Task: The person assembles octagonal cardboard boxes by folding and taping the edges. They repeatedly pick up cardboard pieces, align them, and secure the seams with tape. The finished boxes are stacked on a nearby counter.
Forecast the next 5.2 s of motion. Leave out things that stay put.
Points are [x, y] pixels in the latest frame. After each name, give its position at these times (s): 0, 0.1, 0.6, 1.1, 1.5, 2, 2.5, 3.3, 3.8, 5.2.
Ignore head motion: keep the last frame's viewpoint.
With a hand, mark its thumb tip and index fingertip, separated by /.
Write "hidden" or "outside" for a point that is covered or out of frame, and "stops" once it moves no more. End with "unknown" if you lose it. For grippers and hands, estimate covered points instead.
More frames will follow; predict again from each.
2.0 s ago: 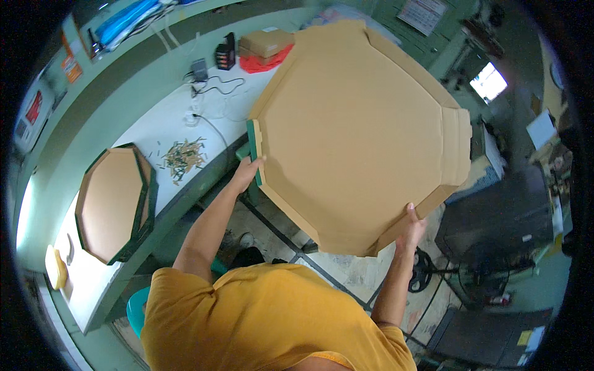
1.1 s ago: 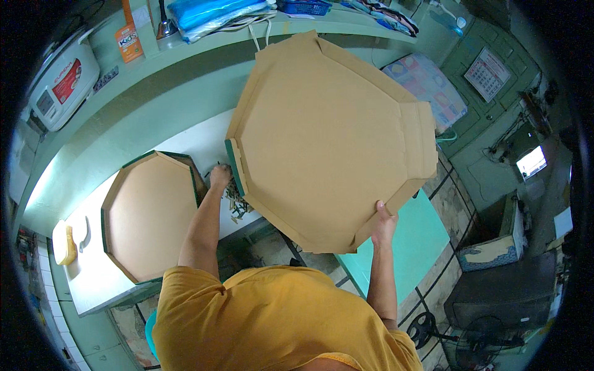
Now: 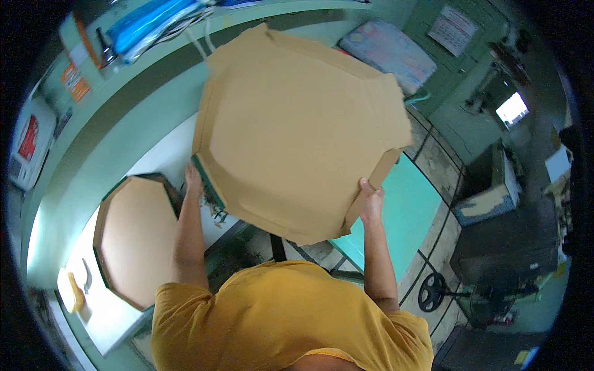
octagonal green and brown cardboard box lid: [297, 134] [300, 141] [393, 210] [383, 241] [388, 241] [388, 236] [391, 237] [392, 232] [393, 233] [384, 221]
left hand: [191, 158]/[199, 158] [196, 163]/[201, 161] [218, 164]/[215, 158] [335, 265]/[345, 258] [338, 268]/[339, 264] [341, 270]/[342, 265] [343, 280]/[347, 271] [348, 274]/[353, 262] [344, 273]/[348, 264] [309, 252]/[305, 242]
right hand: [361, 180]/[360, 175] [360, 186]/[360, 182] [409, 264]/[411, 258] [393, 283]/[394, 281] [384, 290]/[386, 283] [382, 288]/[382, 278] [373, 297]/[385, 280] [378, 275]/[378, 273] [369, 288]/[374, 279] [440, 252]/[446, 248]

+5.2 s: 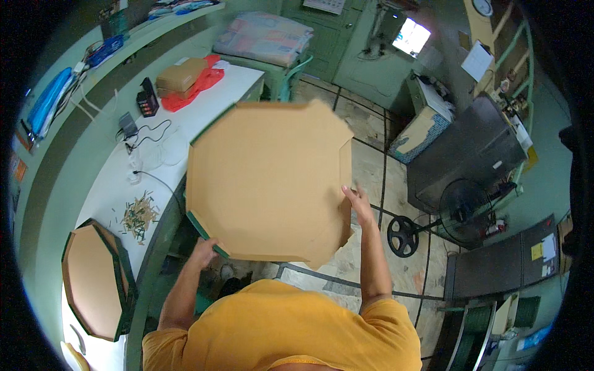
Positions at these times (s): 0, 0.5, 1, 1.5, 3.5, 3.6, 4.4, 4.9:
octagonal green and brown cardboard box lid: [269, 181] [167, 135] [139, 133] [145, 136] [314, 205] [313, 205] [299, 193] [293, 189]
left hand: [217, 238]/[214, 231] [138, 204]/[137, 200] [105, 191]/[106, 190] [110, 191]/[112, 192] [175, 185]/[178, 190] [186, 185]/[189, 191] [266, 236]/[266, 231] [265, 242]/[267, 233]
right hand: [345, 185]/[358, 181] [236, 147]/[239, 144] [198, 137]/[201, 132] [199, 142]/[205, 136] [338, 244]/[335, 242] [337, 246]/[335, 243] [320, 238]/[318, 236] [318, 253]/[317, 231]

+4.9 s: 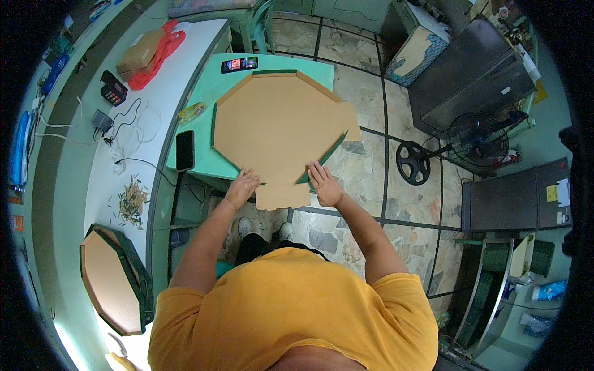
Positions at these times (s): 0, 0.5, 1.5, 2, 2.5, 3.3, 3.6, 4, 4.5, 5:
octagonal green and brown cardboard box lid: [277, 128] [279, 126] [280, 124] [278, 125] [277, 124] [280, 127] [280, 126] [277, 125] [277, 114] [297, 46]
left hand: [258, 192]/[259, 182] [259, 183]/[256, 176] [263, 187]/[264, 171] [262, 186]/[264, 171] [265, 186]/[266, 171] [266, 186]/[265, 176] [265, 186]/[265, 177] [267, 186]/[267, 177] [265, 168]/[263, 159] [226, 106]/[216, 100]
right hand: [317, 193]/[312, 170] [305, 178]/[311, 170] [335, 169]/[336, 161] [312, 184]/[314, 188] [338, 290]/[342, 293] outside [308, 227]/[311, 222] [306, 183]/[305, 172] [304, 166]/[304, 154] [321, 112]/[326, 105]

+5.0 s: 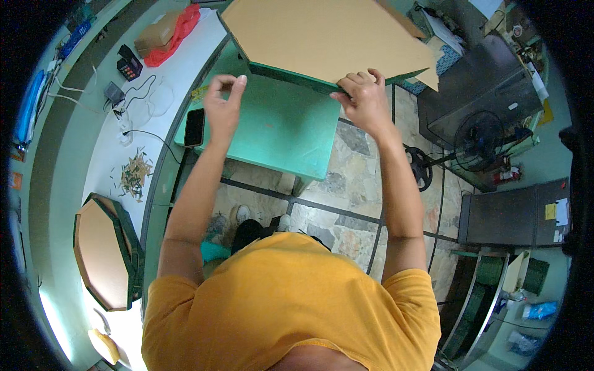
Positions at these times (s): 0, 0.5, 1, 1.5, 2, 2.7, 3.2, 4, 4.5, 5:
octagonal green and brown cardboard box lid: [320, 32] [299, 39] [305, 55] [237, 49] [158, 79] [117, 98] [160, 83] [310, 126] [414, 177] [401, 173]
left hand: [248, 77]/[238, 73] [242, 86]/[243, 83] [224, 98]/[221, 94] [183, 124]/[182, 121] [106, 147]/[125, 142] [99, 162]/[100, 164] [113, 156]/[113, 161] [236, 149]/[239, 142] [254, 137]/[256, 129] [252, 130]/[250, 130]
right hand: [336, 95]/[341, 89] [401, 87]/[447, 71] [397, 85]/[397, 79] [329, 77]/[334, 71] [232, 83]/[237, 79] [172, 91]/[174, 86] [217, 92]/[220, 89] [333, 175]/[332, 174] [404, 226]/[399, 221] [398, 229]/[395, 226]

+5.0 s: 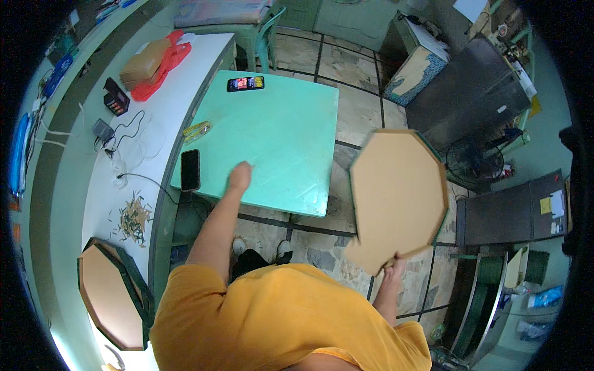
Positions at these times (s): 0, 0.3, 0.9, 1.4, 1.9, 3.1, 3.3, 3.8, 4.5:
octagonal green and brown cardboard box lid: [397, 197] [318, 172] [308, 166] [308, 161] [309, 161] [305, 163] [305, 164] [296, 167] [301, 117]
left hand: [248, 168]/[246, 168] [139, 209]/[136, 210] [277, 219]/[281, 211] [273, 216]/[274, 213] [269, 225]/[279, 210] [283, 217]/[284, 209] [278, 221]/[277, 217] [274, 212]/[284, 218] [233, 180]/[225, 171]
right hand: [397, 251]/[394, 247] [350, 220]/[347, 218] [338, 222]/[334, 213] [328, 213]/[327, 211] [329, 235]/[329, 215] [318, 222]/[317, 220] [315, 224]/[311, 219] [279, 229]/[283, 224] [377, 174]/[375, 161]

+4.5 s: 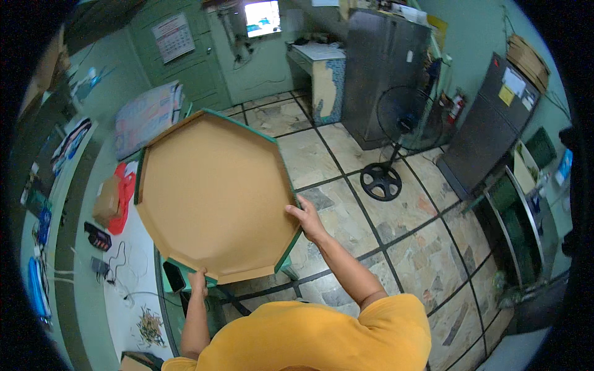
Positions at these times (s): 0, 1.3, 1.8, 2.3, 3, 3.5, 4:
octagonal green and brown cardboard box lid: [217, 198] [126, 251] [110, 248] [174, 227] [245, 247] stops
octagonal green and brown cardboard box lid: [139, 364] [139, 364] [139, 364] [139, 364] outside outside outside
left hand: [204, 269]/[197, 265] [135, 310]/[137, 313] [146, 335]/[150, 333] [122, 360]/[121, 357] outside outside outside
right hand: [287, 207]/[285, 197] [176, 230]/[175, 221] [161, 213]/[159, 204] [236, 231]/[222, 218] [275, 292]/[259, 285] [289, 285]/[271, 284] [287, 286]/[269, 285]

